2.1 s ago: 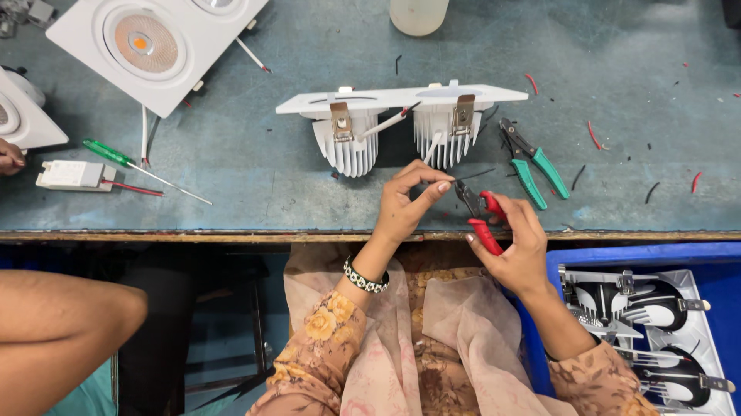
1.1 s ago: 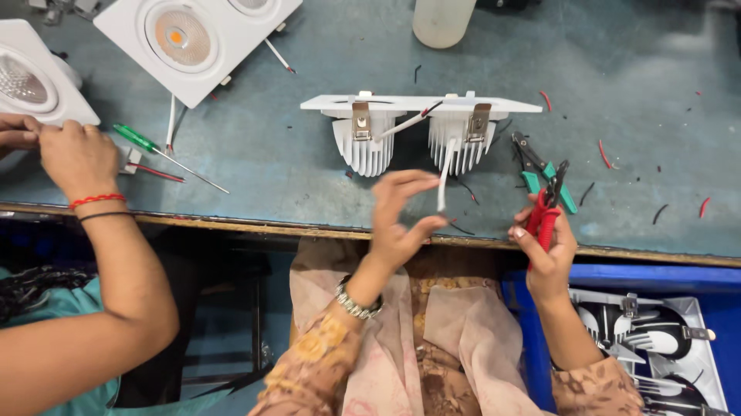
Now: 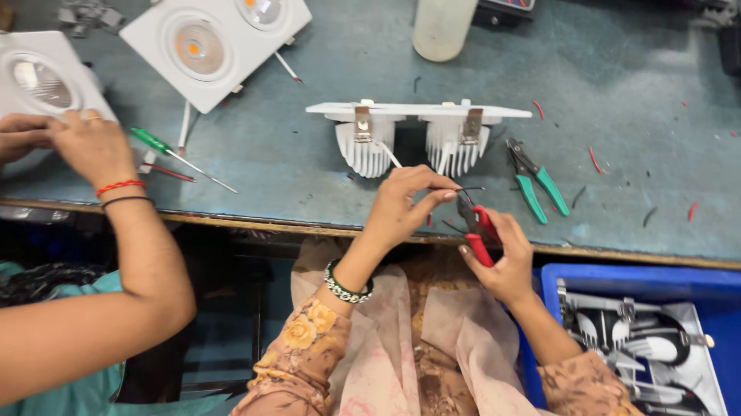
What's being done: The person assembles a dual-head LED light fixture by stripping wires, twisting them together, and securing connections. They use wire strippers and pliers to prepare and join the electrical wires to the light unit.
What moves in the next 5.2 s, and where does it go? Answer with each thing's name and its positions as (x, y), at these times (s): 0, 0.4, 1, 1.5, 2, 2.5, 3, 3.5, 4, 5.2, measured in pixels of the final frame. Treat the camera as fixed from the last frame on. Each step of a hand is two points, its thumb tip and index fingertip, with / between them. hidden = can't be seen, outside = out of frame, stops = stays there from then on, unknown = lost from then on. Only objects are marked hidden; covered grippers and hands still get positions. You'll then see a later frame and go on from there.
red-handled wire cutters: (476, 226) (473, 230) (473, 230) (473, 232) (479, 235) (589, 183) (607, 162) stops
white lead cable of light fixture: (393, 158) (392, 163) (390, 161) (391, 160) (390, 161) (397, 161) (409, 166) (403, 177) (375, 170) (368, 176)
left hand: (452, 196)/(453, 189) (448, 200)/(449, 194) (443, 204)/(446, 195) (441, 204)/(446, 198) (441, 204)/(445, 196) (441, 205)/(439, 194) (447, 207)/(449, 196) (445, 208)/(445, 199) (440, 208)/(441, 200) (430, 207)/(427, 205)
right hand: (465, 247)/(484, 210) (464, 246)/(481, 209) (466, 246)/(478, 210) (465, 248)/(477, 212) (471, 242)/(482, 215) (550, 197)/(598, 173) (481, 202)/(485, 195) (458, 207)/(460, 203) (453, 210)/(457, 208) (440, 213)/(439, 208)

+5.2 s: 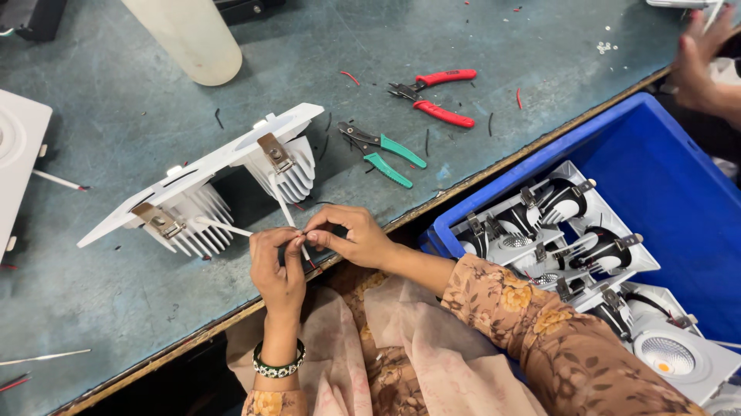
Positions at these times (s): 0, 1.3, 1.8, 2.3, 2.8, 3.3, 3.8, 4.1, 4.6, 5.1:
bunch of white plastic rings: hidden hidden hidden hidden hidden hidden hidden hidden (271, 309) (317, 310)
white lead cable of light fixture: (234, 229) (263, 226) (250, 218) (243, 207) (242, 215) (247, 221) (248, 216) (245, 229) (247, 226) (244, 222)
left hand: (301, 234)/(296, 234) (291, 260)/(282, 249) (163, 296)/(163, 296) unknown
right hand: (312, 235)/(311, 230) (340, 214)/(336, 211) (336, 213)/(333, 211) (335, 216)/(332, 213) (335, 224)/(331, 221) (330, 223)/(328, 223) (331, 209)/(329, 207) (330, 215)/(328, 213) (333, 220)/(334, 215) (346, 313)/(332, 310)

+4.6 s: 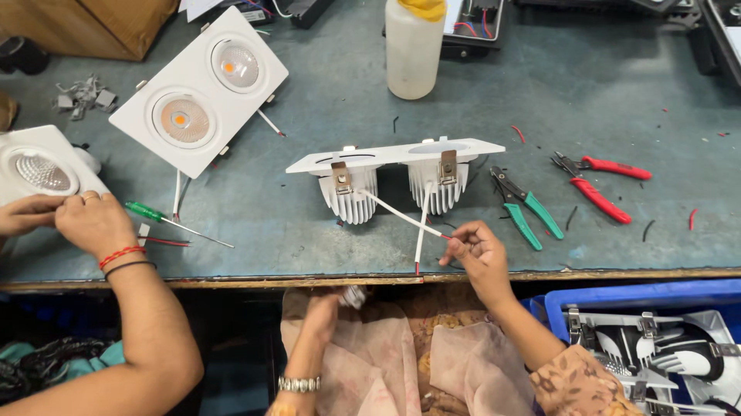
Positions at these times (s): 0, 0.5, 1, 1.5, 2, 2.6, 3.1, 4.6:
bunch of white plastic rings: (353, 296) (416, 309) (510, 299) (731, 187) (725, 149) (659, 146) stops
left hand: (342, 297)/(342, 288) (429, 353)/(421, 327) (445, 339)/(442, 316) (388, 263)/(391, 258) (386, 261)/(389, 257) (387, 257)/(389, 252) (385, 255)/(386, 251) (416, 259)/(422, 247)
right hand: (452, 244)/(453, 241) (431, 329)/(417, 322) (518, 317)/(507, 298) (688, 206)/(720, 184) (678, 171)/(727, 134) (495, 250)/(501, 226) (502, 245)/(506, 230) (506, 244)/(507, 236)

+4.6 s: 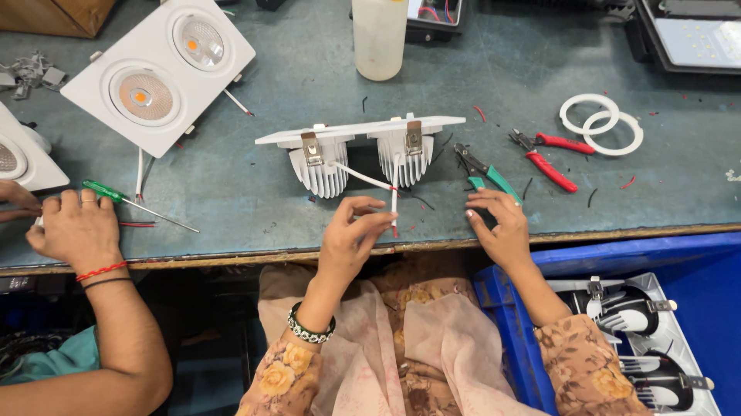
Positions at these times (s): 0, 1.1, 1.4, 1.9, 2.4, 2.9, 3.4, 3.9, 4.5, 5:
white lead cable of light fixture: (395, 196) (399, 187) (401, 185) (403, 190) (410, 189) (411, 191) (406, 175) (419, 176) stops
left hand: (387, 226)/(393, 213) (415, 219)/(420, 214) (415, 218)/(415, 213) (415, 224)/(414, 218) (418, 225)/(418, 219) (418, 219)/(419, 216) (436, 208)/(435, 198) (438, 214)/(437, 212) (432, 231)/(433, 225) (429, 228)/(430, 221)
right hand: (470, 213)/(471, 206) (457, 222)/(460, 214) (425, 228)/(427, 222) (425, 227)/(427, 218) (430, 229)/(433, 223) (434, 219)/(437, 217) (449, 204)/(447, 206) (455, 212)/(456, 215) (462, 213)/(461, 210) (456, 219)/(460, 216)

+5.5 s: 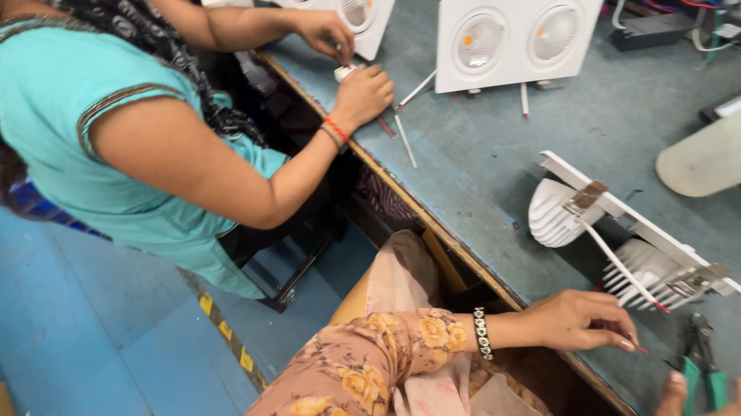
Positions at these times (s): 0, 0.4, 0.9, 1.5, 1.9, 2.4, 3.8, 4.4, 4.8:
green-handled wire stripper: (702, 367) (736, 400) outside (730, 411) outside outside (660, 358) (654, 357) (652, 357)
white lead cable of light fixture: (631, 294) (647, 313) (629, 300) (629, 297) (631, 296) (630, 292) (633, 291) stops
left hand: (626, 349)/(624, 342) (647, 368)/(647, 362) (634, 343)/(634, 341) (623, 336)/(622, 334) (621, 334)/(620, 330) (620, 331)/(622, 328) (612, 310)/(615, 310) (615, 314)/(616, 313) (614, 315)/(615, 316)
right hand: (674, 377)/(720, 381) outside outside (702, 395)/(678, 381) (699, 399)/(704, 378) (720, 408)/(739, 392) (668, 388)/(677, 347) (660, 386)/(667, 344) (660, 387)/(665, 351)

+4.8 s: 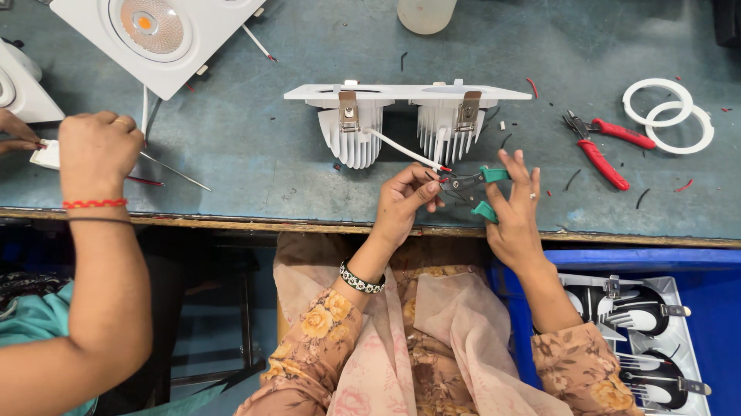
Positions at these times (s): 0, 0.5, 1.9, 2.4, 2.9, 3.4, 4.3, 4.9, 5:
green-handled wire stripper: (479, 191) (480, 200) (482, 199) (573, 187) (556, 186) (488, 192) (492, 186) (495, 195) (496, 196)
left hand: (434, 184)/(436, 183) (437, 185)/(438, 184) (438, 183)/(441, 183) (442, 186)/(446, 183) (444, 189)/(444, 188) (447, 194)/(446, 193) stops
right hand: (495, 210)/(481, 182) (476, 218)/(480, 199) (475, 213)/(479, 214) (575, 183)/(553, 198) (524, 190)/(521, 176) (510, 208)/(488, 185) (514, 203)/(494, 187) (495, 213)/(513, 204) (499, 213)/(515, 207)

